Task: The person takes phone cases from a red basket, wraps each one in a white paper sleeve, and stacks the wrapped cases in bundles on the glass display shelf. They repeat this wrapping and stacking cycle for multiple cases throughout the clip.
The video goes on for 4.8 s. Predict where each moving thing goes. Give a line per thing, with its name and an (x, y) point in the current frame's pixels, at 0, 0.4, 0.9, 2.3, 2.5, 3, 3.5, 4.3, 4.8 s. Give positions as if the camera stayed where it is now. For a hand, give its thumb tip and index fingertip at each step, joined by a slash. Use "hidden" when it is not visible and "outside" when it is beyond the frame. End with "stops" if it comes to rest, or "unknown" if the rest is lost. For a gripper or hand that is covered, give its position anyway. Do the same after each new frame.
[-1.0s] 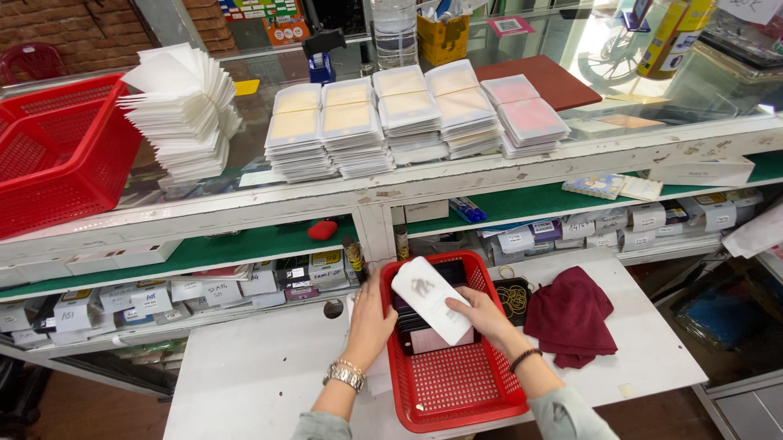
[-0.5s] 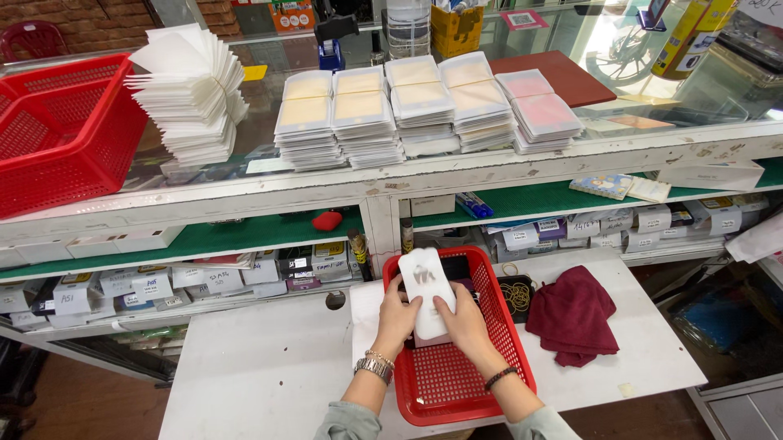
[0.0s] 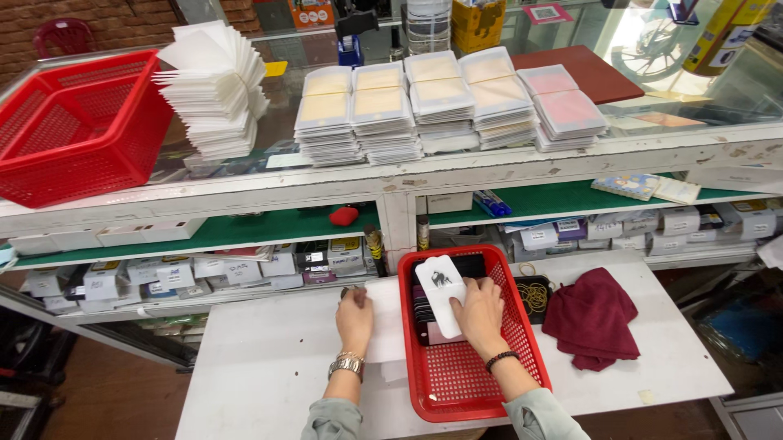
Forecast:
white printed phone case card: hidden (455, 291) (429, 274) (418, 249) (412, 264) hidden hidden hidden hidden
white printed phone case card: hidden hidden hidden hidden hidden (446, 296) (455, 291) (448, 242) (426, 241)
white paper sleeve: (385, 319) (384, 321) (365, 307) (378, 338) (377, 342) (322, 348) (321, 368) stops
left hand: (369, 291)/(363, 283) (385, 311)/(368, 312) (354, 292)/(355, 298) (388, 288)/(398, 288) (390, 293)/(399, 288) (330, 294)/(320, 291) (382, 298)/(366, 300) (386, 293)/(388, 293) (380, 295)/(387, 294)
right hand: (450, 301)/(465, 278) (458, 289)/(468, 278) (435, 277)/(435, 266) (422, 263)/(424, 230) (424, 245)/(427, 222) (432, 288)/(454, 264) (450, 294)/(470, 276) (453, 250)/(450, 240) (428, 253)/(430, 242)

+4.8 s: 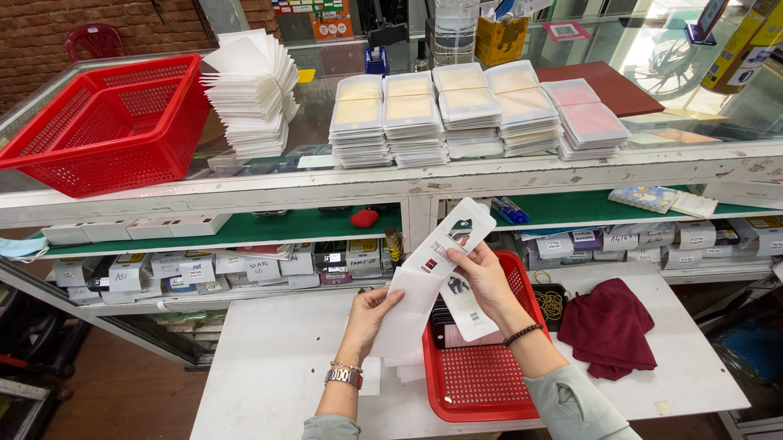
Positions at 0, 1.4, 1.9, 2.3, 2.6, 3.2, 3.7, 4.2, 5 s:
white printed phone case card: hidden (474, 295) (476, 271) (453, 229) (448, 236) hidden hidden hidden hidden
white printed phone case card: hidden hidden hidden hidden hidden hidden (464, 299) (478, 284) (433, 236)
white paper sleeve: (405, 314) (358, 353) (358, 353) (358, 353) (358, 353) (358, 353) hidden hidden hidden
white paper sleeve: hidden (406, 321) (403, 318) (407, 318) (406, 317) (396, 322) (357, 350) stops
white paper sleeve: hidden hidden hidden hidden hidden hidden (402, 323) (402, 323) (403, 306)
left hand: (401, 295)/(407, 294) (404, 306)/(385, 303) (394, 290)/(388, 289) (411, 291)/(412, 287) (409, 286)/(415, 291) (399, 277)/(402, 284) (388, 300)/(369, 291) (388, 291)/(379, 292) (403, 290)/(405, 288)
right hand: (450, 254)/(450, 245) (467, 295)/(484, 277) (476, 270)/(480, 259) (459, 238)/(465, 230) (451, 248)/(456, 235) (427, 271)/(422, 266) (457, 307)/(480, 277) (475, 279)/(485, 272) (438, 246)/(440, 236)

